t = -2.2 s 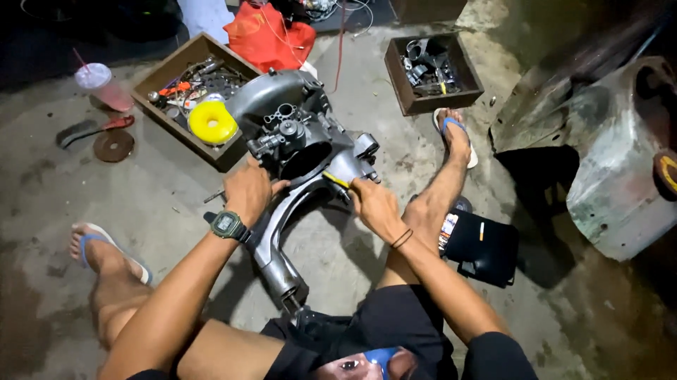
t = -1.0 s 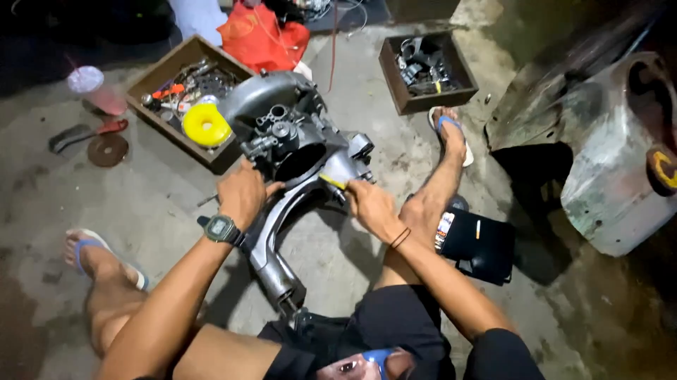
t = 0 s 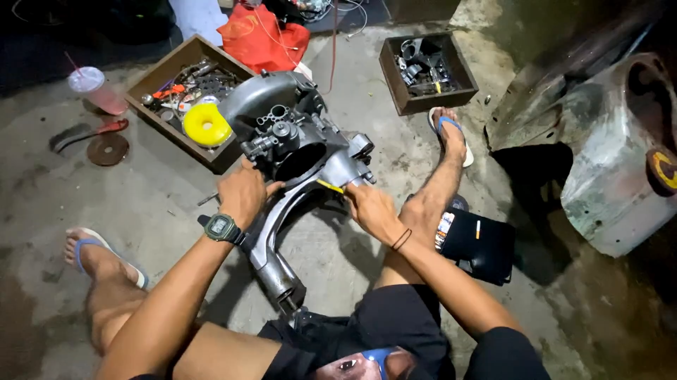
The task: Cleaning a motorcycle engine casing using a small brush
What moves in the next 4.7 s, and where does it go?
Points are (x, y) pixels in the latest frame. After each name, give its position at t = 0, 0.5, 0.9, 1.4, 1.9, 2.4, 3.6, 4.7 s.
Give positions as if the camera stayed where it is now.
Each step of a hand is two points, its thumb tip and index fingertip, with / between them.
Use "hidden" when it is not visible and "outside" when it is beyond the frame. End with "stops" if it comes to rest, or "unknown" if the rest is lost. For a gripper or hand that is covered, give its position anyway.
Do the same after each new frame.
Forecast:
small yellow brush: (331, 187) (337, 182) (332, 179) (345, 172) (331, 192) (347, 176) stops
right hand: (349, 197)/(349, 197) (351, 193)/(352, 192) (344, 190)/(345, 191) (359, 185)/(359, 184) (346, 202)/(347, 202) (360, 190)/(361, 188) (358, 194)/(358, 193) (354, 189)/(355, 188)

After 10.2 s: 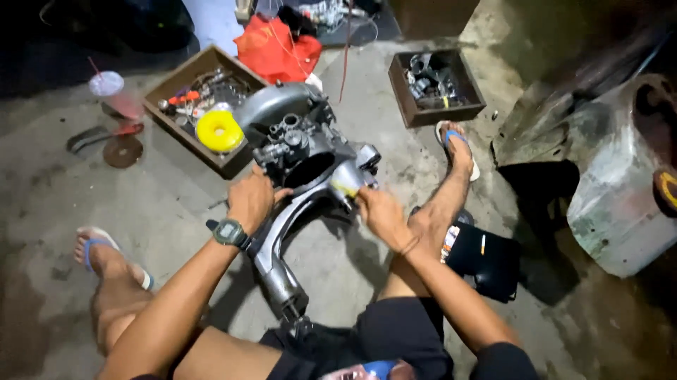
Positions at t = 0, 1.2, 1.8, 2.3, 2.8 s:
small yellow brush: (345, 190) (468, 246) (474, 243) (410, 195) (353, 195)
left hand: (290, 190)/(256, 173) (292, 191)/(251, 168) (290, 193)/(252, 193) (275, 191)/(247, 170) (282, 194)/(254, 182)
right hand: (359, 201)/(359, 200) (444, 257)/(468, 253) (452, 248)/(472, 250) (421, 202)/(470, 155) (370, 211)/(363, 206)

